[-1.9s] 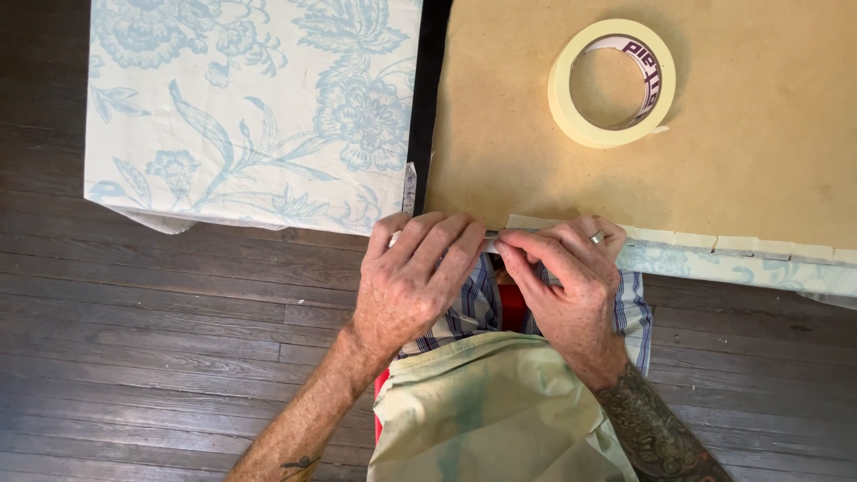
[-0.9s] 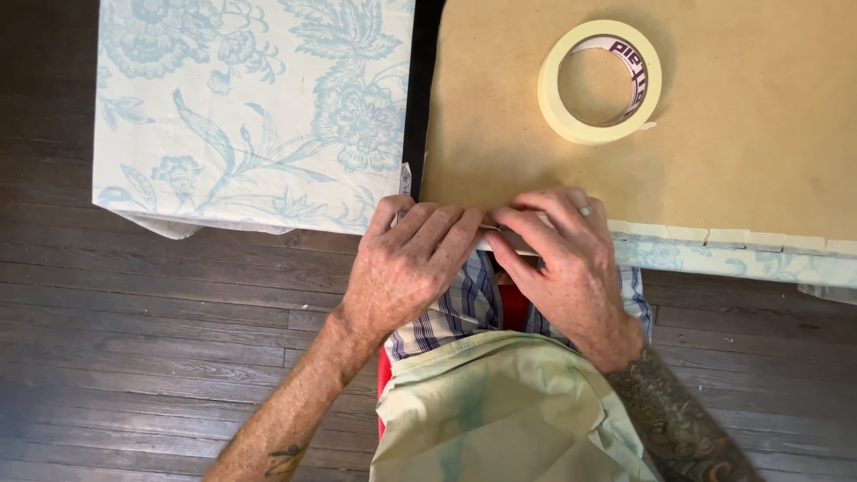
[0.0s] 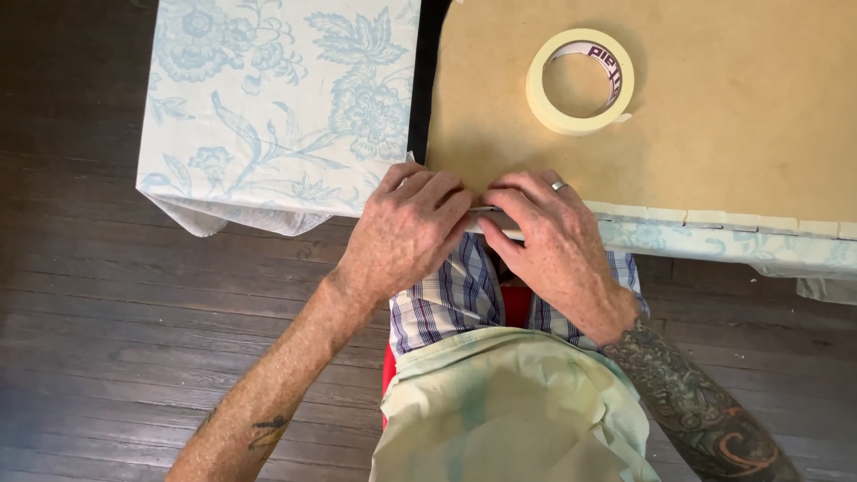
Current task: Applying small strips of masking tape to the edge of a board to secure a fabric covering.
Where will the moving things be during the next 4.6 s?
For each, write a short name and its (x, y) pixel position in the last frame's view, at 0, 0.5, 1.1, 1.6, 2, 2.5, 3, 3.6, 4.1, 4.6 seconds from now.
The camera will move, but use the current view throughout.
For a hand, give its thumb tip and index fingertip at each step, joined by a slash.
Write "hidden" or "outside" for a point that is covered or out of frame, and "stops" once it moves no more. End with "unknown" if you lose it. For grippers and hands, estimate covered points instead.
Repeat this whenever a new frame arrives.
left hand: (470, 215)/(468, 202) (462, 210)/(461, 213) (455, 207)/(462, 210) (455, 198)/(464, 205) (448, 196)/(452, 208) (459, 195)/(449, 194) (462, 199)/(457, 168) (457, 217)/(432, 176) (455, 214)/(443, 178) (461, 205)/(450, 171)
right hand: (483, 215)/(486, 200) (485, 215)/(486, 211) (492, 216)/(491, 209) (490, 212)/(495, 203) (483, 206)/(497, 196) (478, 202)/(497, 202) (472, 209)/(507, 206) (482, 215)/(496, 187) (488, 210)/(494, 191) (477, 229)/(477, 215)

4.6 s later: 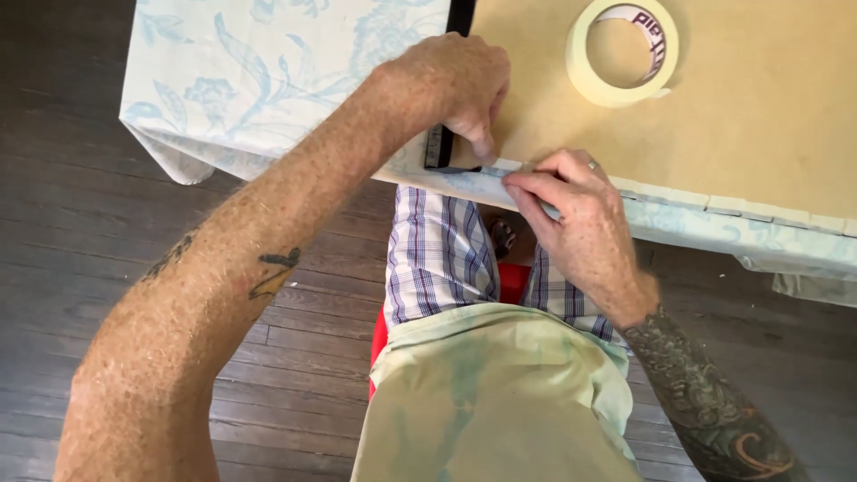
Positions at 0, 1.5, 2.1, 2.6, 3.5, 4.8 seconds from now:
roll of masking tape: (623, 51) (623, 51) (623, 51) (623, 51) (631, 58) (660, 40)
small strip of masking tape: hidden hidden hidden hidden (684, 119) (692, 158)
left hand: (487, 169)/(477, 131) (482, 170)/(477, 130) (485, 171)/(476, 130) (491, 139)/(487, 125) (663, 108)/(679, 96) (686, 109)/(749, 28)
right hand: (506, 194)/(508, 179) (524, 180)/(525, 176) (529, 171)/(529, 168) (548, 144)/(539, 143) (689, 138)/(717, 110) (663, 169)/(683, 141)

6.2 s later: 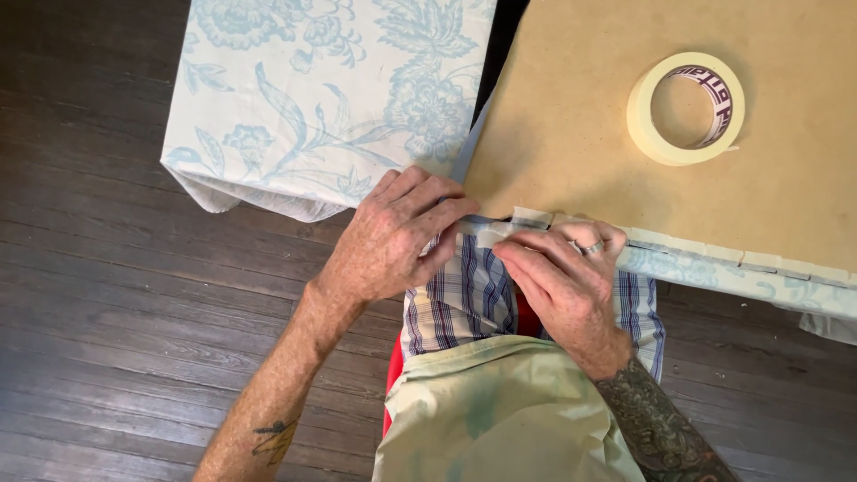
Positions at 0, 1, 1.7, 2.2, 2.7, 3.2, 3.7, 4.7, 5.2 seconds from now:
left hand: (461, 223)/(476, 211) (472, 234)/(478, 235) (487, 238)/(482, 226) (491, 239)/(480, 222) (477, 228)/(483, 218) (448, 214)/(458, 217) (454, 209)/(449, 213) (463, 216)/(461, 217) (478, 217)/(467, 210)
right hand: (502, 247)/(499, 247) (503, 244)/(499, 243) (509, 235)/(506, 232) stops

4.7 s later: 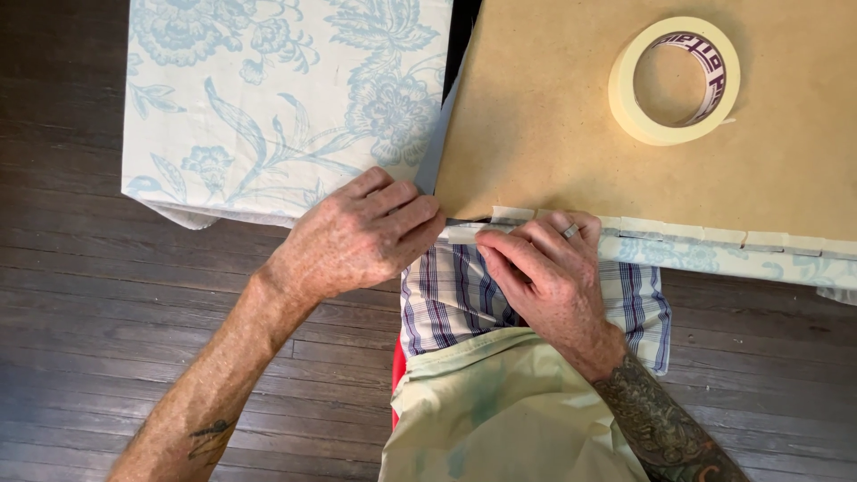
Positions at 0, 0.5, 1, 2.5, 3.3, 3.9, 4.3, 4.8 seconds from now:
small strip of masking tape: (462, 234) (460, 234) (456, 230) (459, 229) (458, 226) (464, 220) (473, 220) (476, 227)
left hand: (434, 222)/(432, 225) (449, 223)/(437, 216) (442, 210)/(432, 217) (442, 205)/(435, 217) (443, 206)/(433, 216) (463, 221)/(455, 202) (465, 219)/(454, 209) (468, 219)/(459, 223)
right hand: (487, 236)/(480, 241) (482, 238)/(477, 238) (478, 235)/(472, 232) (484, 232)/(478, 230) (480, 216)/(482, 213) (474, 216)/(486, 216) (486, 220)/(493, 209) (490, 227)/(490, 221)

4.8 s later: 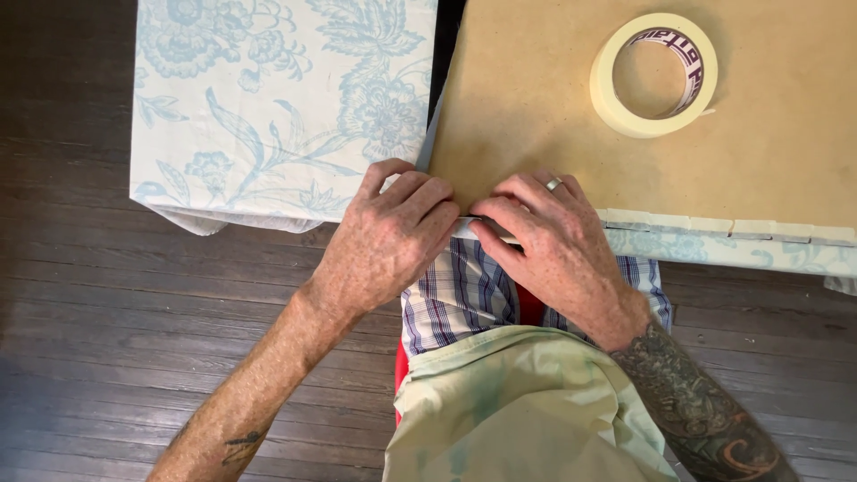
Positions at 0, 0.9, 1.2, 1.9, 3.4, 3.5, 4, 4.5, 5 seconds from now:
left hand: (457, 213)/(448, 217) (450, 215)/(444, 220) (450, 205)/(439, 211) (426, 203)/(432, 214) (439, 225)/(419, 181) (438, 219)/(416, 178) (439, 229)/(403, 181) (441, 225)/(409, 162) (438, 225)/(410, 160)
right hand: (478, 221)/(479, 214) (477, 221)/(483, 209) (468, 226)/(474, 209) (466, 219)/(482, 196) (466, 224)/(475, 195) (468, 220)/(478, 197) (476, 216)/(478, 197) (464, 242)/(463, 227) (436, 238)/(438, 230)

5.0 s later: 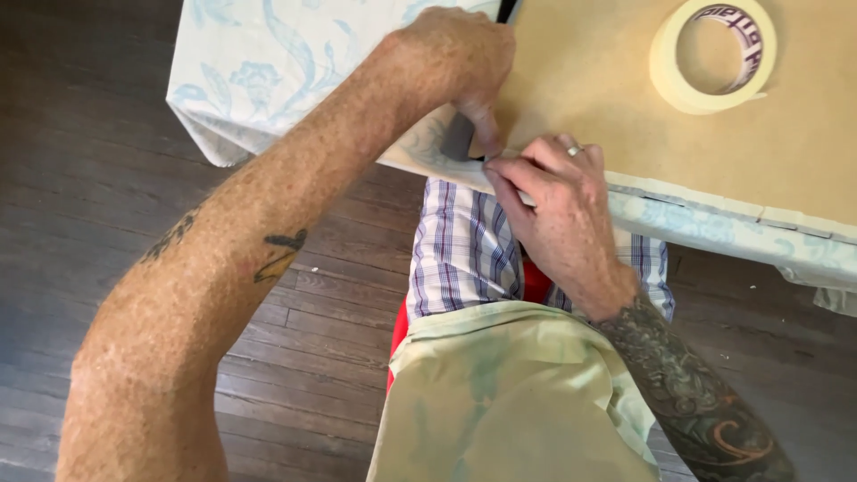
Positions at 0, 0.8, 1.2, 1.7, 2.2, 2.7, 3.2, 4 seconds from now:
roll of masking tape: (712, 54) (712, 54) (712, 54) (717, 50) (750, 52) (742, 44) (773, 44) (719, 47)
small strip of masking tape: hidden hidden hidden (766, 114) (817, 109) (830, 131) (765, 178) (493, 159)
left hand: (485, 167)/(464, 98) (496, 168)/(514, 163) (649, 162)/(691, 110) (744, 107)/(758, 100) (808, 101)/(814, 94) (780, 86)/(800, 87) (708, 133)/(770, 75) (455, 138)/(454, 143)
right hand: (485, 177)/(489, 168) (584, 185)/(589, 165) (766, 127)/(817, 81) (764, 127)/(795, 103) (800, 107)/(813, 102) (800, 133)/(836, 124) (745, 185)/(787, 132) (498, 165)/(506, 157)

